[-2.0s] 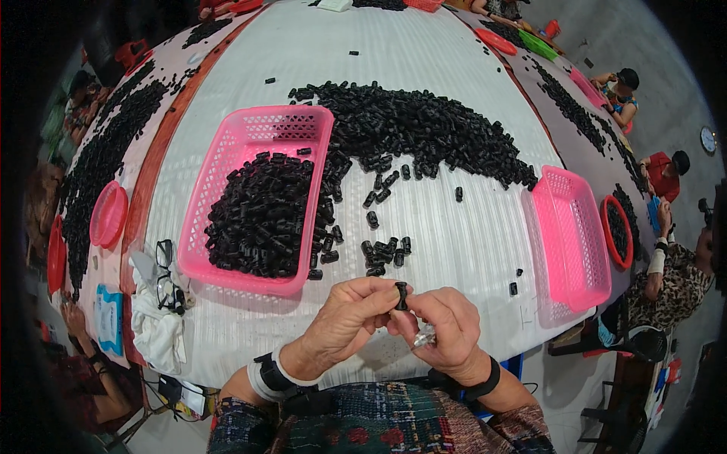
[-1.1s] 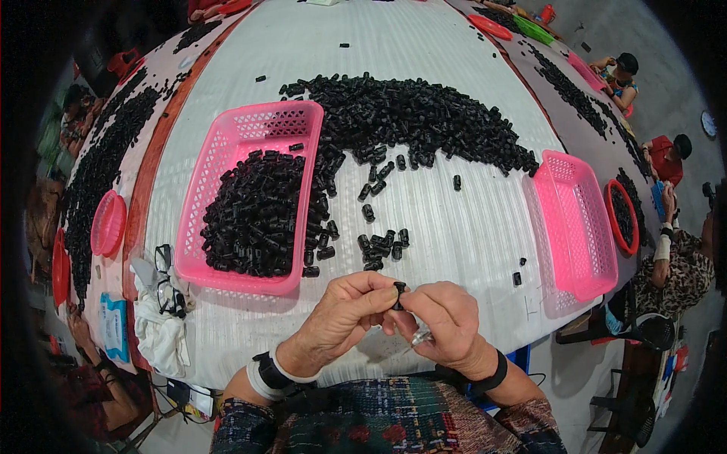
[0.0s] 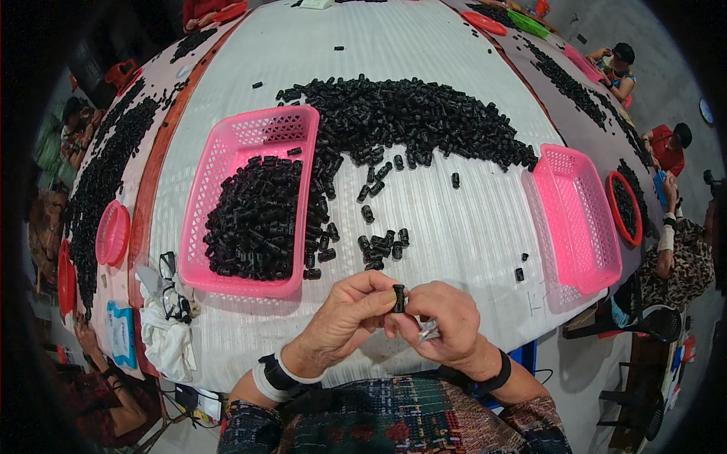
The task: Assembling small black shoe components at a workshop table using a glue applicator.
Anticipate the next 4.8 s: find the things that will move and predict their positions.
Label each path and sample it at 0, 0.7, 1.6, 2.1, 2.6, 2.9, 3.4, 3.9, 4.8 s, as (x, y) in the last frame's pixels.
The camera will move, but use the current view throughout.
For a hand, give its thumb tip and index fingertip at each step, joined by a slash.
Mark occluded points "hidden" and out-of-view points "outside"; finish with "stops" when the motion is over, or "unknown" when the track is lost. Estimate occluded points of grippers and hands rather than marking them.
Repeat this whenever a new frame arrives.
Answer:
small metal blade with wrapped handle: (428, 331) (430, 327) (421, 288) (401, 294) (398, 292) (398, 290) stops
right hand: (394, 316)/(406, 305) (394, 315)/(409, 297) (425, 296)/(418, 287) (405, 294)/(415, 298) (408, 290)/(418, 296) (406, 289)/(422, 297) (410, 282)/(411, 290) (405, 285)/(410, 293) (404, 285)/(414, 293)

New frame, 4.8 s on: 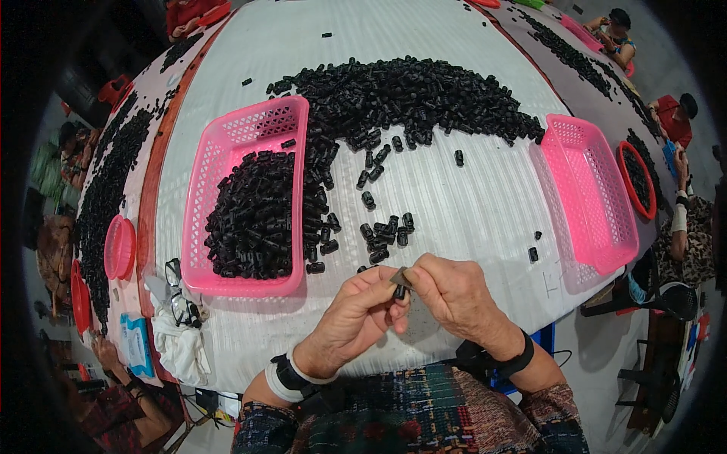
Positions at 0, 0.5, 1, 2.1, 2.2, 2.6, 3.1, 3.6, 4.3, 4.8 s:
small metal blade with wrapped handle: (401, 277) (404, 274) (403, 279) (420, 331) (423, 331) (424, 340) (427, 330) (410, 282) (406, 284) (404, 286)
right hand: (409, 275)/(421, 283) (413, 270)/(424, 278) (411, 277)/(426, 285) (406, 304)/(409, 290) (406, 307)/(411, 293) (410, 310)/(412, 297) (409, 308)/(414, 278) (419, 280)/(419, 287) (415, 279)/(418, 284) (412, 282)/(424, 289)

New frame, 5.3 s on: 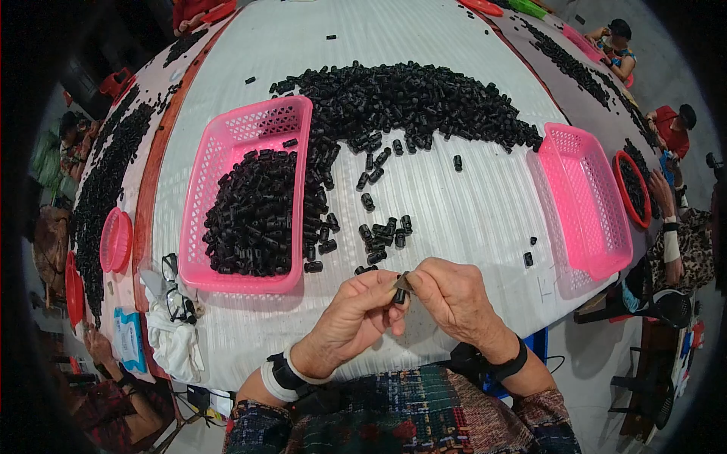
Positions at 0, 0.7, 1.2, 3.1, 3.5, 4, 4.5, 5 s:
small metal blade with wrapped handle: (403, 283) (401, 285) (411, 314) (368, 273) (418, 260) (396, 302) (412, 298) (405, 323)
small black plastic shoe component: (400, 293) (400, 288) (395, 278) hidden hidden hidden hidden hidden
small black plastic shoe component: hidden hidden hidden (366, 284) (390, 259) (389, 277) stops
left hand: (391, 283)/(404, 285) (391, 278)/(406, 280) (386, 272)/(405, 276) (227, 216)/(238, 206) (325, 237)/(342, 239) (374, 265)/(391, 264) (373, 270)/(391, 263) (373, 271)/(393, 270)
right hand: (411, 277)/(416, 283) (411, 281)/(418, 288) (396, 310)/(405, 272) (381, 285)/(376, 267) (399, 271)/(401, 256) (404, 294)/(390, 259) (399, 301)/(391, 256) (399, 295)/(393, 275)

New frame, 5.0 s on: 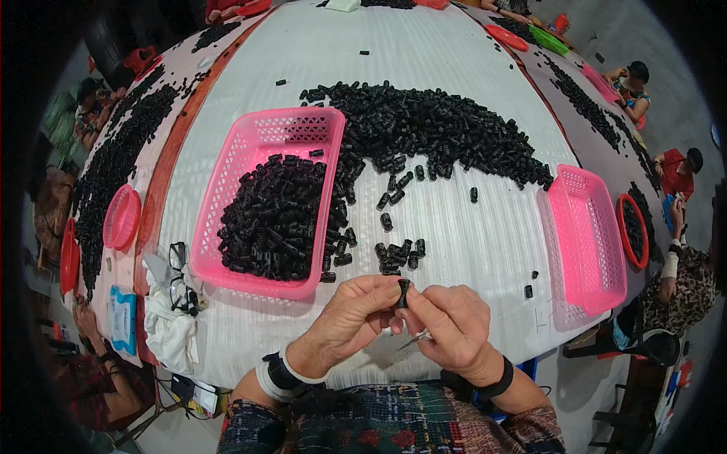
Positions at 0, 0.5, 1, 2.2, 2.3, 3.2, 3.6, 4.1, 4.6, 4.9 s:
small metal blade with wrapped handle: (417, 338) (419, 338) (418, 335) (417, 340) (418, 340) (434, 329) (413, 298) (408, 296) (404, 301) (410, 286)
small black plastic shoe component: (403, 293) (404, 294) (404, 293) (406, 298) (407, 299) (407, 301) (408, 309) (404, 309) (402, 293) (400, 296)
right hand: (412, 312)/(413, 293) (415, 312)/(417, 293) (409, 310)/(415, 290) (409, 318)/(418, 304) (407, 317)/(419, 307) (409, 320)/(419, 307) (421, 300)/(422, 301) (415, 297)/(421, 300) (413, 302)/(416, 306) (420, 284)/(423, 291)

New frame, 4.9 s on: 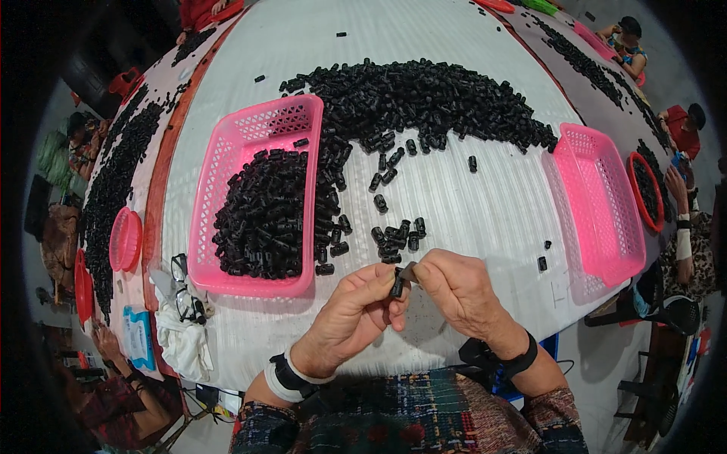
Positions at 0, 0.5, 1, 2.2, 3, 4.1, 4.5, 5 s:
small metal blade with wrapped handle: (408, 272) (404, 276) (399, 279) (418, 273) (418, 336) (412, 283) stops
small black plastic shoe component: (398, 284) (401, 289) (398, 285) (399, 273) (403, 287) (409, 296) stops
left hand: (386, 274)/(401, 277) (390, 280)/(405, 280) (391, 277)/(403, 277) (389, 266)/(402, 271) (390, 278)/(407, 283) (396, 286)/(409, 288) stops
right hand: (417, 269)/(422, 276) (412, 273)/(416, 279) (409, 278)/(416, 284) (419, 279)/(423, 280) (411, 309)/(412, 290) (423, 282)/(423, 283) (417, 278)/(426, 283) (418, 277)/(425, 282)

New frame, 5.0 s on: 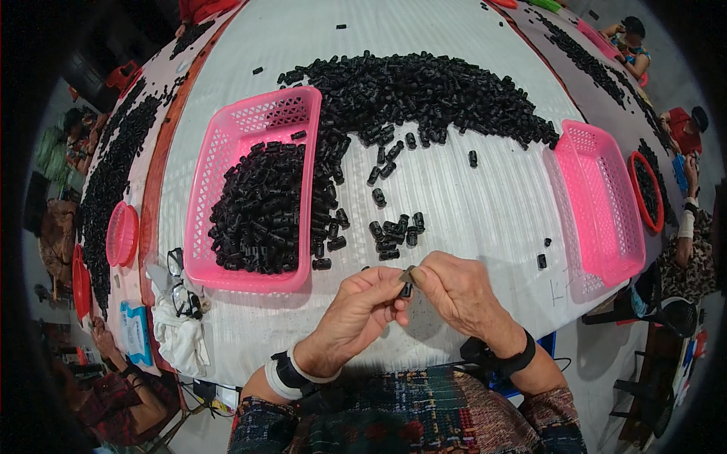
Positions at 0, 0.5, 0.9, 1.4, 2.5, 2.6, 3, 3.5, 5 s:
small metal blade with wrapped handle: (408, 275) (411, 278) (407, 276) (409, 274) (412, 312) (410, 316) (420, 334) (413, 343) (409, 282)
right hand: (417, 273)/(423, 279) (417, 277)/(422, 288) (414, 275)/(424, 281) (419, 272)/(421, 278) (410, 302)/(414, 267) (412, 301)/(410, 270) (419, 308)/(414, 291) (421, 312)/(408, 287) (418, 280)/(431, 286)

